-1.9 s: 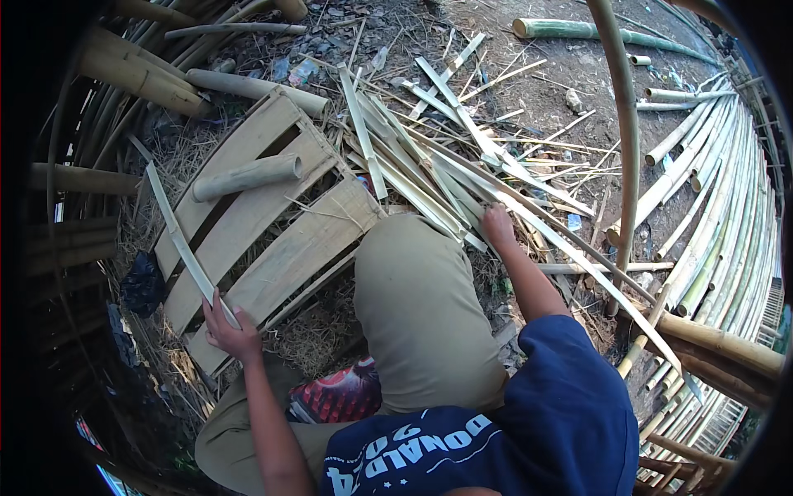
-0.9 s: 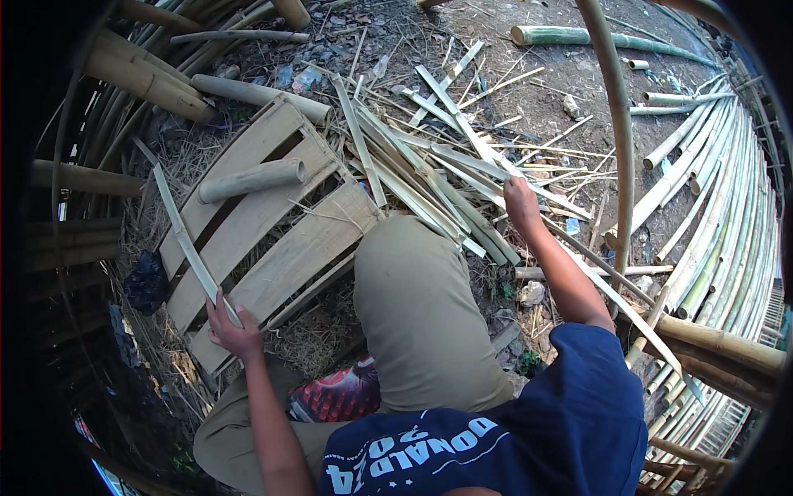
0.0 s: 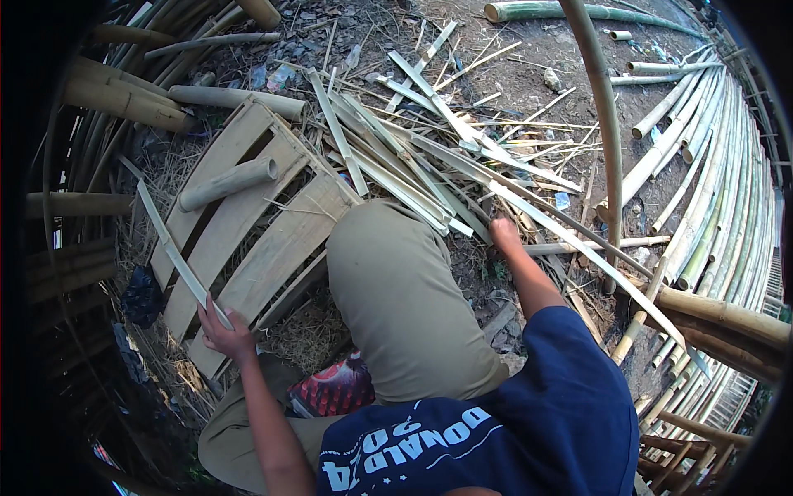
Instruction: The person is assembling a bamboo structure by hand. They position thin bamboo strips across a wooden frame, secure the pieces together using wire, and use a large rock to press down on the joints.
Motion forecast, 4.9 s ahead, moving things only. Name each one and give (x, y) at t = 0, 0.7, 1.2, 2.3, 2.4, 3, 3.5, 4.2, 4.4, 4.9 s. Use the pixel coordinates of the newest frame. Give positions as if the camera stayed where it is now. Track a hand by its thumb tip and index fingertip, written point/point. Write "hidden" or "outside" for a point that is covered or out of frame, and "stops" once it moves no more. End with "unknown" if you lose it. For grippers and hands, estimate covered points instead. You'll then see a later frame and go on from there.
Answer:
short pale bamboo strip: (169, 246) (171, 250) (177, 255) (187, 257) (187, 257) (180, 262) stops
greenish bamboo strip: hidden (473, 163) (218, 79) (250, 261) (253, 257) (276, 251) (284, 250) (285, 243) (292, 238) (296, 236)
left hand: (227, 309)/(207, 294) (228, 306)/(208, 290) (233, 304)/(210, 287) (212, 307)/(196, 295) (215, 306)/(200, 294) (245, 313)/(227, 299) (240, 311)/(227, 298) (234, 307)/(228, 304) (238, 303)/(233, 302) (233, 311)/(222, 305)
right hand: (489, 227)/(495, 229) (520, 236)/(532, 244) (440, 140)/(437, 132) (333, 219)/(320, 210) (335, 216)/(322, 207) (359, 180)/(350, 164) (371, 173)/(363, 156) (360, 150)/(361, 145) (360, 147)/(360, 141) (389, 104)/(368, 93)

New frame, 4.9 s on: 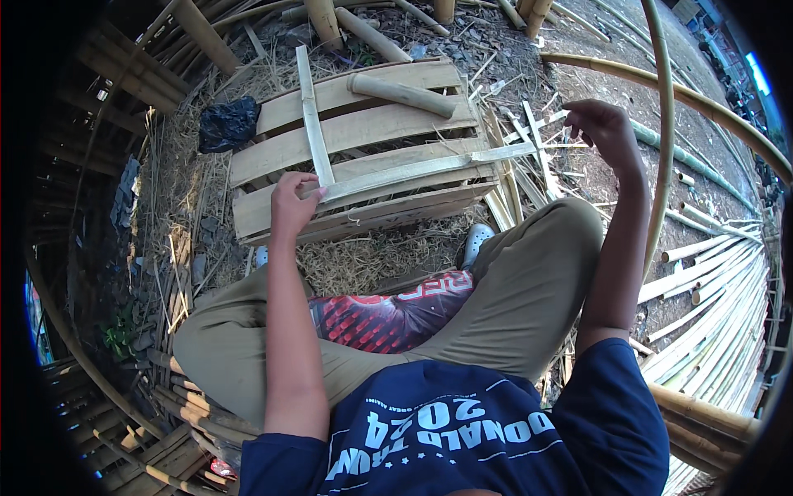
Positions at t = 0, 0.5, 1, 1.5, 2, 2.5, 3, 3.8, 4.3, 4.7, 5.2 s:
short pale bamboo strip: (312, 120) (310, 105) stops
greenish bamboo strip: (428, 170) (425, 170) (415, 173) (403, 179) (413, 176) (427, 173) (435, 167) (375, 48) (365, 54) (411, 64) (412, 78)
long pale bamboo strip: hidden hidden hidden hidden hidden (516, 187) (588, 178) (559, 111) (518, 68) (462, 18) (374, 1)
left hand: (322, 191)/(315, 180) (307, 198)/(324, 182) (296, 194)/(307, 181) (293, 195)/(300, 184) (299, 192)/(306, 180) (314, 190)/(316, 180) (334, 187)/(321, 177) (351, 105)/(344, 107) (343, 95)/(335, 94) (412, 99)/(409, 99) (423, 112)/(417, 109)
right hand: (571, 124)/(562, 112) (544, 245)/(544, 241) (498, 248)/(514, 235) (538, 214)/(553, 200) (509, 249)/(514, 241) (542, 273)/(551, 266) (573, 262)/(579, 256) (567, 232)/(575, 221) (544, 198)/(552, 185) (514, 168)/(524, 151) (457, 119)/(468, 98)

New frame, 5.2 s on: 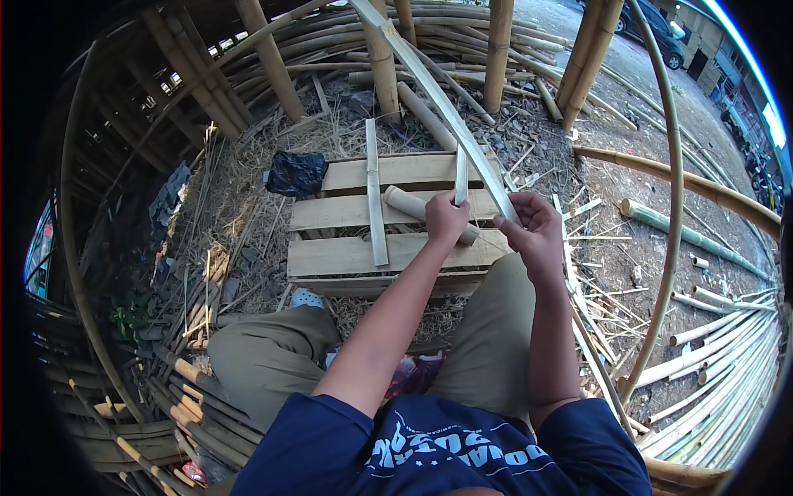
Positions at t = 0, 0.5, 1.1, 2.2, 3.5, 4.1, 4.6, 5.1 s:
short pale bamboo strip: (373, 192) (373, 192) (371, 179) (348, 194) stops
greenish bamboo strip: (461, 171) (468, 161) (476, 161) stops
long pale bamboo strip: (445, 107) (409, 122) (409, 123) (365, 180) (414, 251) (418, 254) stops
left hand: (466, 201)/(461, 198) (499, 224)/(483, 207) (388, 224)/(372, 218) (336, 236)/(330, 231) (332, 254)/(327, 251) (339, 256)/(331, 256) stops
right hand: (496, 216)/(506, 199) (447, 199)/(453, 189) (441, 190)/(449, 191) (416, 219)/(439, 220) (486, 253)/(488, 238) (476, 259)/(480, 242) (466, 258)/(468, 243) (466, 256)/(466, 241)

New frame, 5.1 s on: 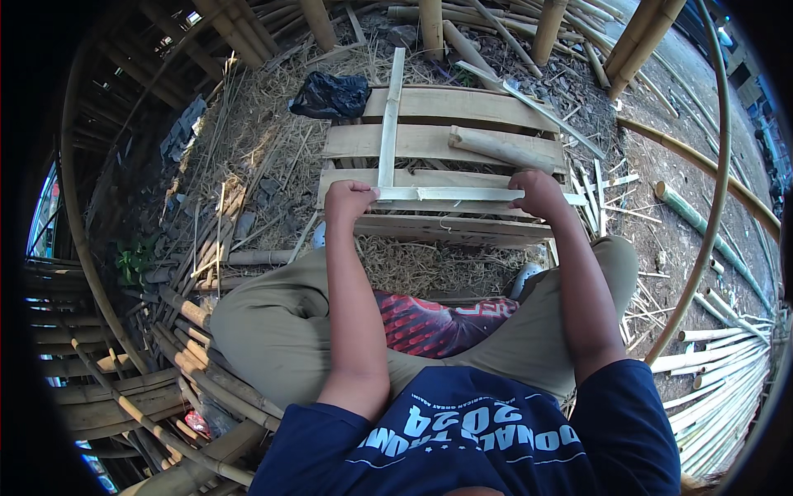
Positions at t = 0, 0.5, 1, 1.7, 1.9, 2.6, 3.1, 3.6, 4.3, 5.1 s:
long pale bamboo strip: (475, 195) (476, 192) (467, 166) stops
black plastic bag: (331, 95) (331, 95) (331, 95) (362, 101) (354, 113) (353, 92) (351, 101) (360, 106) (352, 99) (374, 96)
left hand: (378, 192)/(368, 192) (369, 180)/(365, 181) (325, 105)/(289, 78) (344, 92)/(363, 94) (355, 117)/(355, 110) (339, 108)/(338, 100) (340, 115)/(343, 102) (353, 99)/(354, 97) (334, 98)/(338, 84) (360, 101)/(358, 89)
right hand: (513, 205)/(515, 189) (511, 206)/(513, 186) (455, 181)/(459, 170) (446, 175)/(452, 169) (444, 173)/(451, 168) (446, 173)/(452, 168) (446, 173)/(453, 169) (444, 168)/(447, 162) (370, 121)/(374, 117) (365, 112)/(373, 118)

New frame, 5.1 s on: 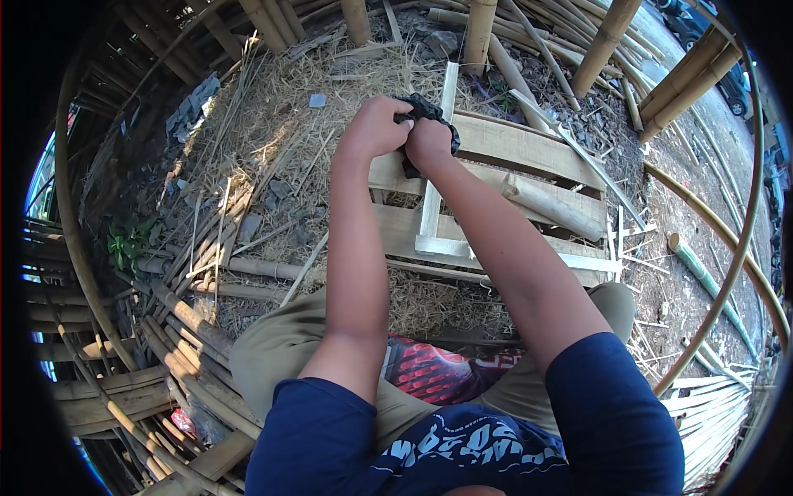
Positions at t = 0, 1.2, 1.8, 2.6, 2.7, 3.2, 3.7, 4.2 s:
long pale bamboo strip: (560, 260) (560, 260) (543, 265) (531, 257) stops
black plastic bag: (424, 118) (406, 131) stops
left hand: (409, 124)/(408, 107) (473, 159)/(495, 142) (417, 237)/(412, 227) (414, 243)/(411, 236) (414, 242)/(410, 235) (420, 244)/(412, 239) (412, 246)/(409, 236) (414, 253)/(409, 214)
right hand: (408, 132)/(415, 139) (487, 186)/(485, 203) (488, 239)/(490, 228) (443, 256)/(426, 247) (443, 256)/(426, 247) (434, 254)/(423, 235) (420, 241)/(420, 236) (421, 236)/(422, 231)

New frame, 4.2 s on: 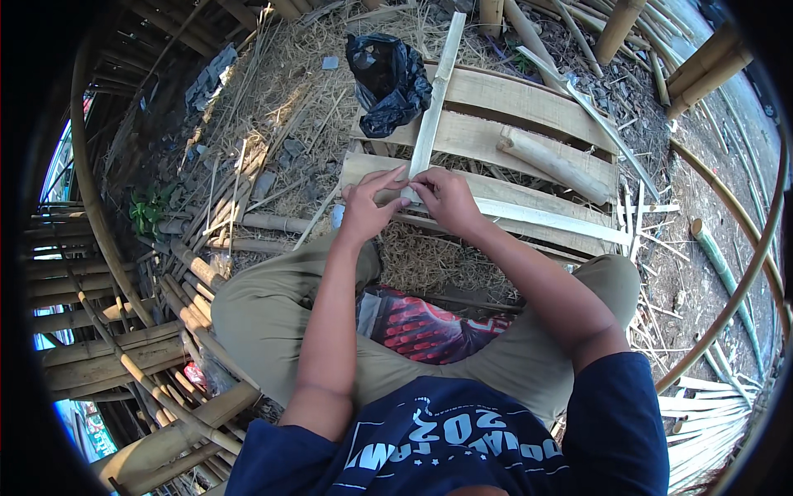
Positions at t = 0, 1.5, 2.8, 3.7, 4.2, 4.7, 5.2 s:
long pale bamboo strip: (518, 213) (516, 214) hidden (531, 215) (529, 212) (509, 211) (499, 201)
black plastic bag: (388, 83) (388, 83) (392, 83) (401, 67) stops
short thick bamboo tube: (555, 165) (555, 165) (555, 165) (554, 163) (565, 145) (553, 170) (521, 177)
left hand: (407, 205)/(403, 166) (416, 197)/(412, 192) unknown
right hand: (413, 188)/(415, 183) (453, 132)/(468, 78) (410, 87)/(400, 78) (559, 190)/(581, 152) (567, 183)/(558, 164) (566, 172)/(525, 176) (517, 212)/(513, 173)

